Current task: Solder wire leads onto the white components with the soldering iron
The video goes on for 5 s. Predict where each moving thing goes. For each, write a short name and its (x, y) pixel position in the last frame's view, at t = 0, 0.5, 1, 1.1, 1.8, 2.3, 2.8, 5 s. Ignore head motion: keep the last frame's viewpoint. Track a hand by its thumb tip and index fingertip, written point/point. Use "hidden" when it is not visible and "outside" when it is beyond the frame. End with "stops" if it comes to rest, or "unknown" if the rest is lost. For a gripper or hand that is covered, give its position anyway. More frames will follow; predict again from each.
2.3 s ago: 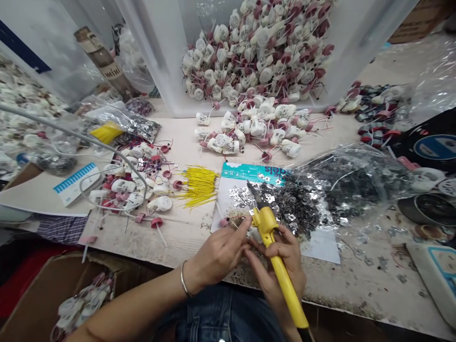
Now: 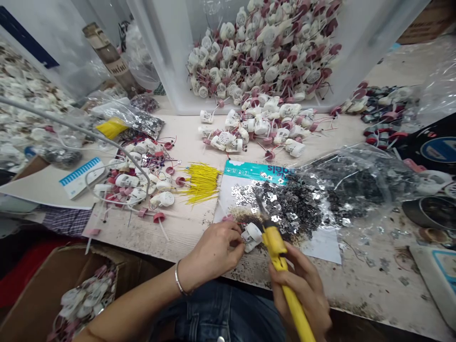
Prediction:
yellow soldering iron: (281, 264) (281, 243) (274, 229) (269, 229) (285, 241) (312, 256) (276, 251) hidden
white component with wire leads: (252, 237) (219, 240) hidden hidden hidden hidden hidden hidden
white component with wire leads: (226, 139) (226, 139) (226, 139) (226, 139) (227, 138) (231, 211) (242, 231) (247, 226)
left hand: (241, 243)/(245, 254) (215, 252)/(221, 224) (131, 249)/(131, 233) (175, 249)/(179, 232) (230, 143)/(228, 132) (250, 215)/(240, 211) (225, 257)/(222, 244) (235, 233)/(234, 240)
right hand: (272, 271)/(269, 274) (268, 239)/(267, 239) (265, 229)/(263, 224) (264, 228)/(262, 223) (272, 242)/(274, 247) (293, 251)/(299, 265) (256, 248)/(264, 256) unknown

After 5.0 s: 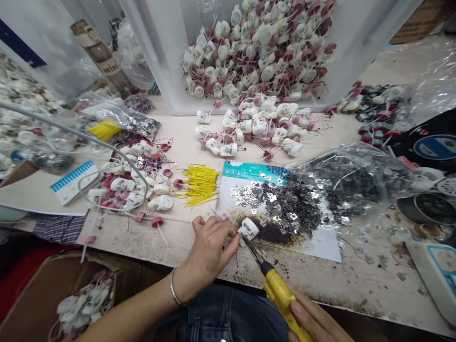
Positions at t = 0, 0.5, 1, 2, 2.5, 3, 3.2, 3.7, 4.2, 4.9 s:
yellow soldering iron: hidden hidden hidden hidden hidden (302, 268) (265, 241) (279, 252) (280, 257) (277, 247)
white component with wire leads: (248, 229) (249, 229) (249, 231) (250, 230) (250, 230) (249, 232) (248, 230) (247, 243) (243, 235) (243, 238)
left hand: (236, 236)/(236, 243) (237, 235)/(237, 243) (241, 240)/(237, 229) (240, 238)/(240, 246) (240, 238)/(240, 246) (252, 255)/(243, 234) (240, 242)/(242, 241) (243, 226)/(244, 230) (235, 210)/(233, 214) (235, 209)/(233, 216)

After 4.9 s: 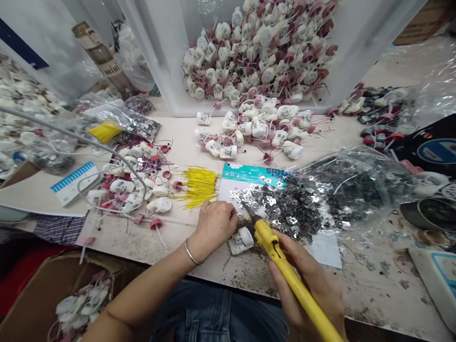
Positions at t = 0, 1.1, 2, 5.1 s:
yellow soldering iron: (275, 252) (269, 269) (268, 229) (298, 270)
left hand: (233, 212)/(231, 218) (226, 220)/(226, 226) (224, 222)/(223, 228) (242, 225)/(244, 231)
right hand: (275, 261)/(276, 239) (277, 283)/(264, 261) (268, 235)/(258, 227) (284, 275)/(282, 277)

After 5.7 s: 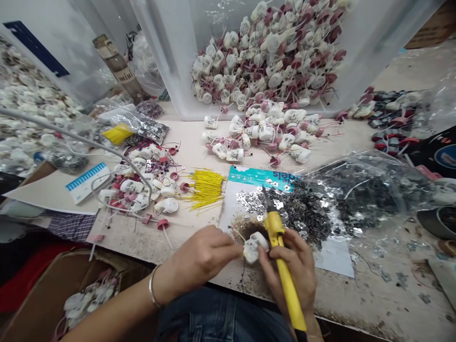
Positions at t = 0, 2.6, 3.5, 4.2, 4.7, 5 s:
yellow soldering iron: (280, 251) (288, 278) (272, 258) (287, 250) (279, 241) (270, 249)
white component with wire leads: (235, 155) (235, 155) (235, 155) (233, 128) (253, 237) (249, 245)
left hand: (239, 253)/(249, 251) (237, 250)/(239, 261) (132, 272)/(131, 263) (236, 139)/(231, 134) (252, 252)/(248, 231) (213, 230)/(216, 232)
right hand: (263, 248)/(267, 254) (278, 291)/(276, 289) (258, 255)/(264, 265) (274, 249)/(280, 261) (256, 243)/(269, 248) (252, 250)/(259, 255)

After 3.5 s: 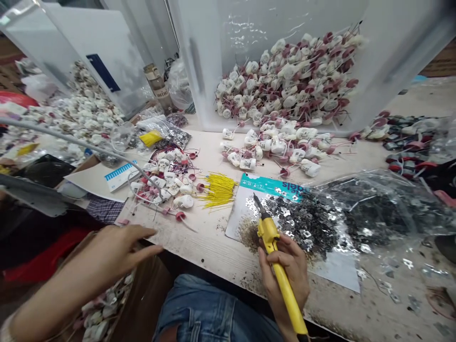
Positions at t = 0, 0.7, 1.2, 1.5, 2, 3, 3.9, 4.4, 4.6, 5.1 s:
yellow soldering iron: (275, 255) (290, 249) (282, 240) (274, 247) (276, 257) hidden hidden (276, 253) (275, 256) (286, 268)
white component with wire leads: (247, 163) (248, 139) (259, 231) (254, 239) (253, 243) (256, 241) (257, 241) (256, 237) (252, 245) (251, 246)
left hand: (155, 247)/(153, 242) (250, 149)/(246, 145) (257, 248)/(255, 230) (223, 225)/(225, 228) (232, 254)/(234, 259) (246, 248)/(245, 251) (248, 245)/(248, 250) (245, 246)/(247, 250) (250, 231)/(251, 233) (248, 220)/(247, 224)
right hand: (262, 251)/(267, 260) (277, 248)/(282, 258) (262, 240)/(273, 245) (257, 247)/(263, 250) (263, 252)/(266, 258) unknown

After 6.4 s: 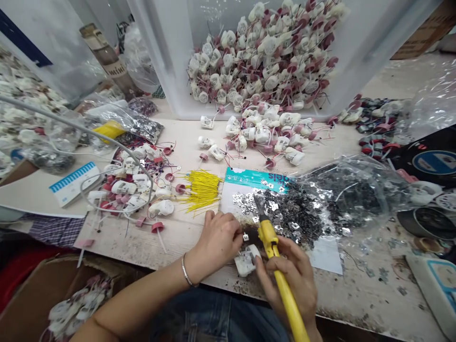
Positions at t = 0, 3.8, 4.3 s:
yellow soldering iron: (275, 260) hidden (273, 271)
left hand: (239, 232)/(238, 237) (245, 234)/(246, 238) (241, 227)/(249, 224)

